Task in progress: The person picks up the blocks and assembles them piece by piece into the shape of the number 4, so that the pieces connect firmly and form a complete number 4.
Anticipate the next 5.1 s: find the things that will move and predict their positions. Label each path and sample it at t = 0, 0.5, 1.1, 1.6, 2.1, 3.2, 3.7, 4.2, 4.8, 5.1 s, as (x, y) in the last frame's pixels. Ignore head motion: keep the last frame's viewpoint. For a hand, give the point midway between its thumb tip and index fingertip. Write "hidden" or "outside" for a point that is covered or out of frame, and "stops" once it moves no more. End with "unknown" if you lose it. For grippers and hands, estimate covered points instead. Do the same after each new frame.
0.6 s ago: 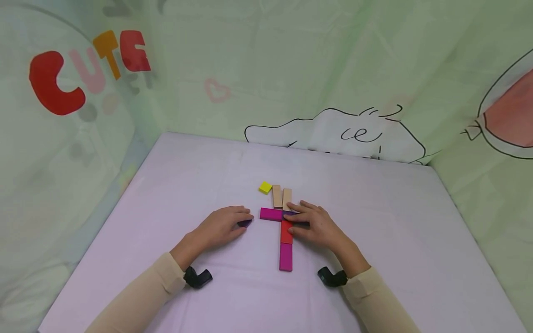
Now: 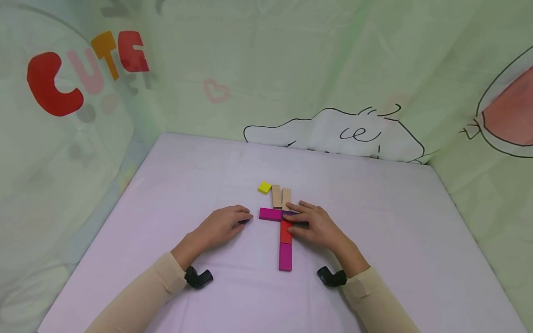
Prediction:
dark purple square block: (243, 220) (248, 218) (251, 212) (253, 211) (253, 212) (255, 212) hidden hidden (253, 213) (253, 213)
left hand: (261, 222) (266, 220) (267, 213) (270, 211) (271, 212) (276, 211) (289, 200) stops

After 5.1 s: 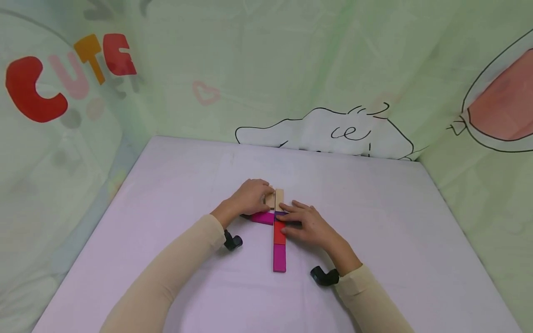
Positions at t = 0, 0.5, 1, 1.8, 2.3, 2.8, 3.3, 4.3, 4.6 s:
plain wooden rectangular block: (269, 199) (267, 193) (259, 191) (253, 202) (253, 202) (254, 199) (254, 197) hidden hidden
left hand: (284, 200) (282, 193) (274, 193) (269, 204) (269, 203) (270, 200) (271, 198) (276, 209) (279, 216)

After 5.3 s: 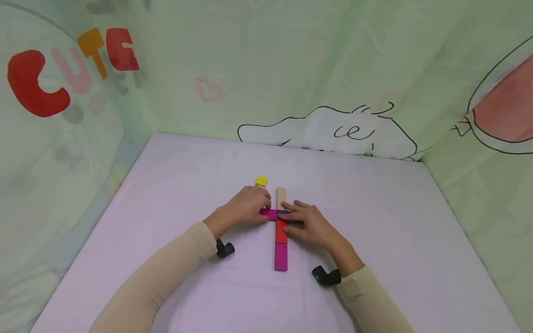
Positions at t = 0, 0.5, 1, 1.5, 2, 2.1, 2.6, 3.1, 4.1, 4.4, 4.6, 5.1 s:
left hand: (281, 214) (279, 191) (273, 179) (279, 180) (279, 181) (280, 181) (282, 179) (283, 181) (283, 182) (280, 179) (273, 178) (263, 191)

